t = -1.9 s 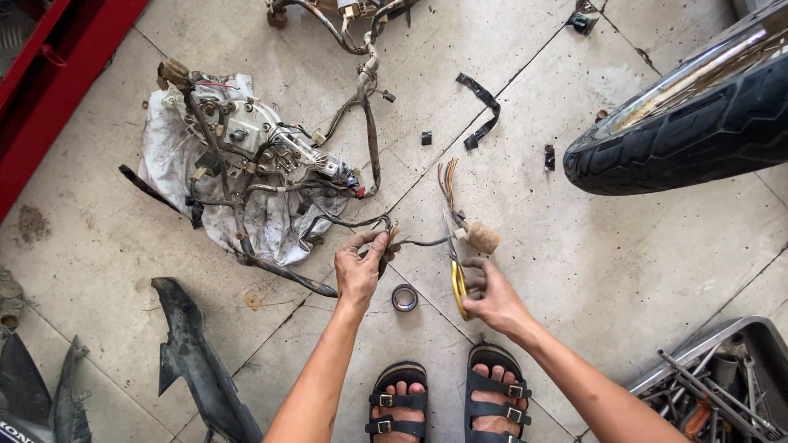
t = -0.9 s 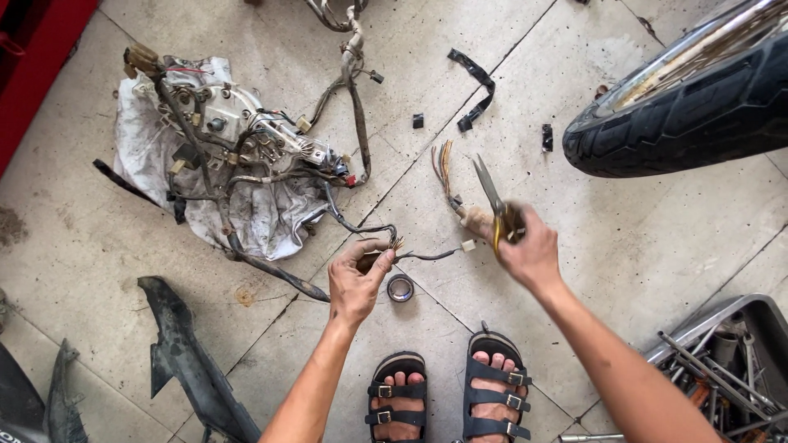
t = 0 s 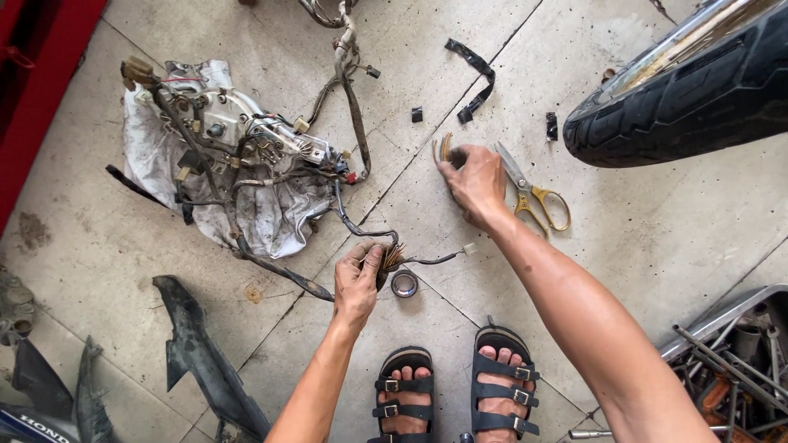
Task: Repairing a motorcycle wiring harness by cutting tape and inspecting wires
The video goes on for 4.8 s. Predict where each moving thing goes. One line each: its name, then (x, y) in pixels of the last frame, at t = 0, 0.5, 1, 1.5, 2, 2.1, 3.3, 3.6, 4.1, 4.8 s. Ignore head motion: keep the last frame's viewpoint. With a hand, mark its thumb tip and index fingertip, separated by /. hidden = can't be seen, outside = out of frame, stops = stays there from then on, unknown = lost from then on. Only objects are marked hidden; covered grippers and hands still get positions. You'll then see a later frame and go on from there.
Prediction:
tan-booted connector with cut colored wires: (448, 166) (482, 220) (451, 259) (468, 233) (447, 230) (441, 221) (423, 216) (419, 217) (411, 224) (416, 209)
left hand: (383, 246)/(393, 247) (399, 260)/(390, 247) (385, 251)/(384, 246) (386, 254)/(385, 245) (388, 254)/(387, 252) (387, 253)/(386, 251) (381, 255)/(372, 235) (389, 260)/(375, 232) (391, 264)/(375, 234) (395, 265)/(379, 238)
right hand: (440, 167)/(447, 160) (477, 201)/(484, 194) (445, 239)/(452, 224) (462, 228)/(472, 223) (452, 240)/(449, 237) (448, 241)/(443, 235) (429, 228)/(420, 224) (422, 234)/(416, 234) (420, 232)/(410, 227) (415, 236)/(407, 223)

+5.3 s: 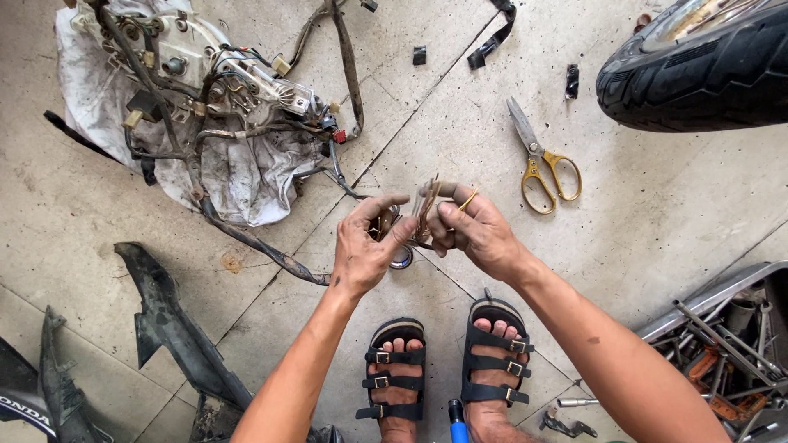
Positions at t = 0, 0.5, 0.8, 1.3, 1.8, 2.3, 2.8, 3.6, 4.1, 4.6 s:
tan-booted connector with cut colored wires: (428, 224) (415, 230) (412, 233) (417, 234) (445, 160) (445, 160) (445, 160) (465, 250) (434, 291) (432, 275)
wiring harness with white instrument cluster: (212, 107) (214, 108) (214, 110) (214, 111) (214, 110) (219, 107) (213, 111) (216, 128) stops
left hand: (418, 221)/(405, 201) (402, 223)/(405, 220) (397, 224)/(403, 221) (393, 219)/(398, 215) (378, 252)/(389, 208) (382, 261)/(385, 226) (382, 253)/(381, 226) (376, 245)/(371, 226) (424, 284)/(427, 283) (432, 276)/(433, 271)
right hand: (446, 203)/(428, 188) (420, 237)/(418, 212) (423, 238)/(423, 225) (432, 232)/(437, 224) (467, 207)/(491, 181) (423, 249)/(416, 243) (446, 201)/(448, 193) (461, 268)/(460, 241) (441, 316)/(432, 285) (435, 283)/(434, 276)

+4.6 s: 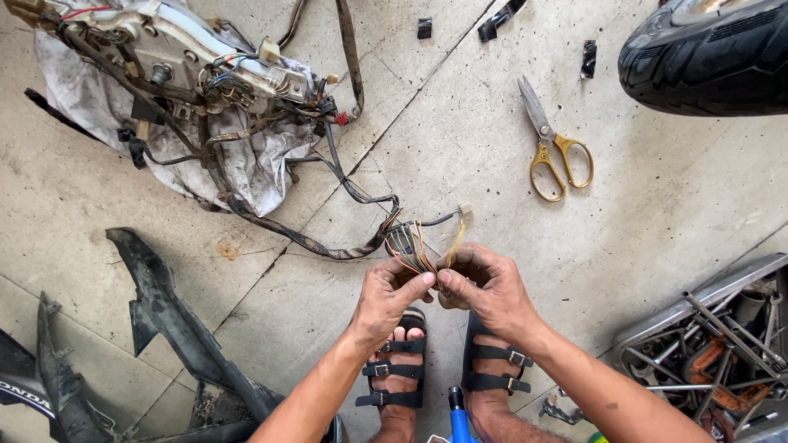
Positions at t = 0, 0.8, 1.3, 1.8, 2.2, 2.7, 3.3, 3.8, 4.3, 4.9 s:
tan-booted connector with cut colored wires: (437, 278) (423, 275) (420, 268) (426, 272) (424, 280) (413, 291) (392, 301) (401, 288) (384, 292) (387, 297)
left hand: (435, 269)/(436, 263) (426, 269)/(426, 266) (427, 275)/(423, 263) (422, 269)/(424, 261) (413, 265)/(415, 249) (412, 257)/(418, 258) (400, 253)/(411, 255) (414, 271)/(419, 274) (380, 255)/(392, 262) (405, 310)/(397, 273)
right hand: (438, 279)/(438, 271) (433, 277)/(428, 272) (427, 275)/(425, 265) (430, 262)/(432, 260) (434, 253)/(435, 243) (445, 258)/(444, 253) (453, 301)/(460, 296) (442, 302)/(440, 296) (404, 314)/(418, 303) (452, 272)/(448, 270)

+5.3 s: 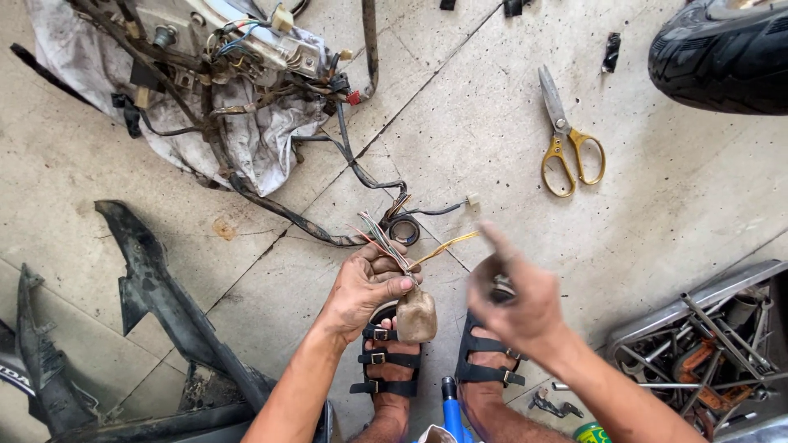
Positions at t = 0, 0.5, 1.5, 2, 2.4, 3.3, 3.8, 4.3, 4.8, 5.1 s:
tan-booted connector with cut colored wires: (411, 285) (420, 305) (392, 310) (400, 313) (414, 307) (422, 296) (419, 286) (436, 273) (449, 252) (481, 218)
left hand: (415, 285)/(405, 253) (429, 309)/(418, 270) (398, 290)/(406, 273) (419, 286)/(418, 274) (426, 281)/(429, 273) (427, 268)/(431, 258) (422, 265)/(425, 249) (429, 252)/(438, 243) (440, 239)/(440, 231) (422, 151)/(415, 140)
right hand: (476, 275)/(485, 215) (441, 289)/(437, 284) (608, 153)/(605, 154) (433, 273)/(444, 271) (484, 219)/(487, 217) (448, 262)/(445, 259) (458, 246)/(464, 232) (493, 220)/(487, 190) (461, 240)/(455, 237) (503, 215)/(498, 201)

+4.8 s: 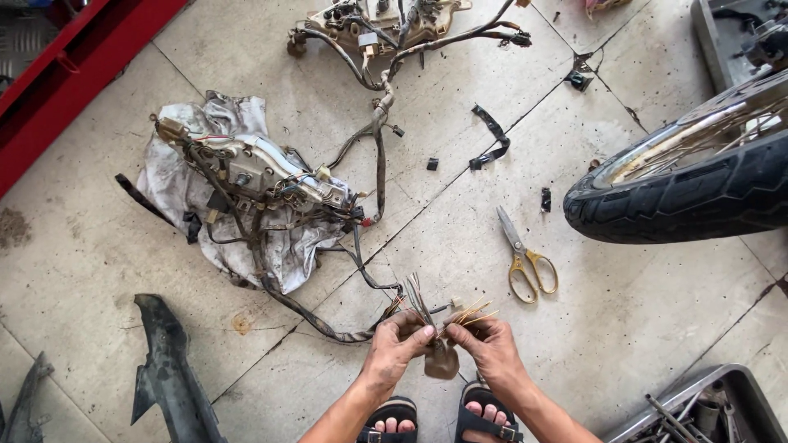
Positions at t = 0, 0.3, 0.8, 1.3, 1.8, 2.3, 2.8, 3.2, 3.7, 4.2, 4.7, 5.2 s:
tan-booted connector with cut colored wires: (438, 343) (464, 313) (471, 312) (472, 311) (486, 310) (484, 309) (483, 309) (484, 310) (483, 309) (485, 304) (487, 304) (495, 307)
gray-sleeved wiring harness with beige housing: (387, 84) (387, 84) (403, 84) (422, 94) (435, 98) (435, 98) (443, 94) (430, 93) (432, 98) (442, 91) (443, 96) (431, 96)
left hand: (431, 331)/(431, 325) (417, 258)/(411, 250) (387, 204)/(380, 205) (439, 217)/(443, 221) (398, 235)/(407, 226) (399, 241)/(419, 203) (442, 228)/(448, 215) (390, 239)/(414, 213) (423, 237)/(427, 228) (458, 271)/(468, 231) (435, 238)/(445, 231) (409, 251)/(429, 247)
right hand: (448, 332)/(444, 330) (481, 311)/(477, 299) (494, 307)/(490, 299) (496, 304)/(491, 296) (509, 303)/(505, 295) (510, 301)/(506, 294) (507, 302)/(503, 295) (507, 303)/(503, 296) (507, 302)/(502, 295) (509, 298)/(506, 290) (510, 296)/(505, 290) (508, 292)/(504, 288)

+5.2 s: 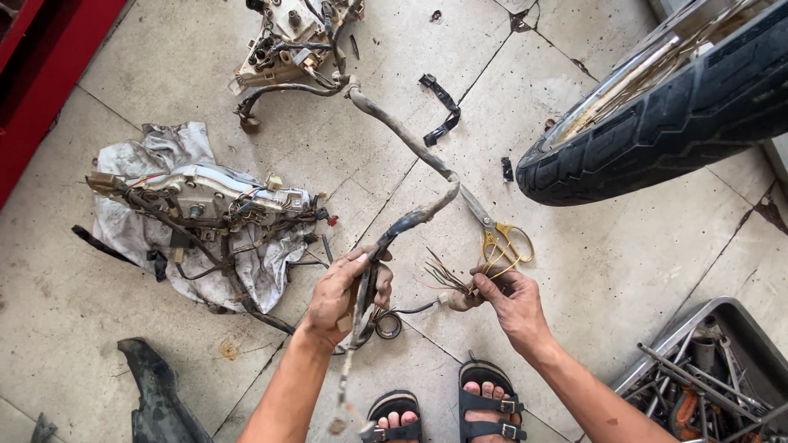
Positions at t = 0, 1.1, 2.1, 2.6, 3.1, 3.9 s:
tan-booted connector with cut colored wires: (463, 293) (468, 268) (435, 271) (435, 271) (435, 274) (434, 278)
wiring harness with white instrument cluster: (228, 234) (214, 234) (220, 249) stops
gray-sleeved wiring harness with beige housing: (352, 90) (409, 211) stops
left hand: (362, 256)/(383, 247) (378, 330)/(371, 317) (375, 365)/(371, 359) (370, 354)/(373, 360) (370, 353)/(376, 351) (418, 334)/(412, 336)
right hand: (470, 277)/(468, 273) (458, 287)/(458, 281) (417, 363)/(414, 355) (427, 330)/(433, 316) (415, 327)/(428, 311) (418, 343)/(417, 324)

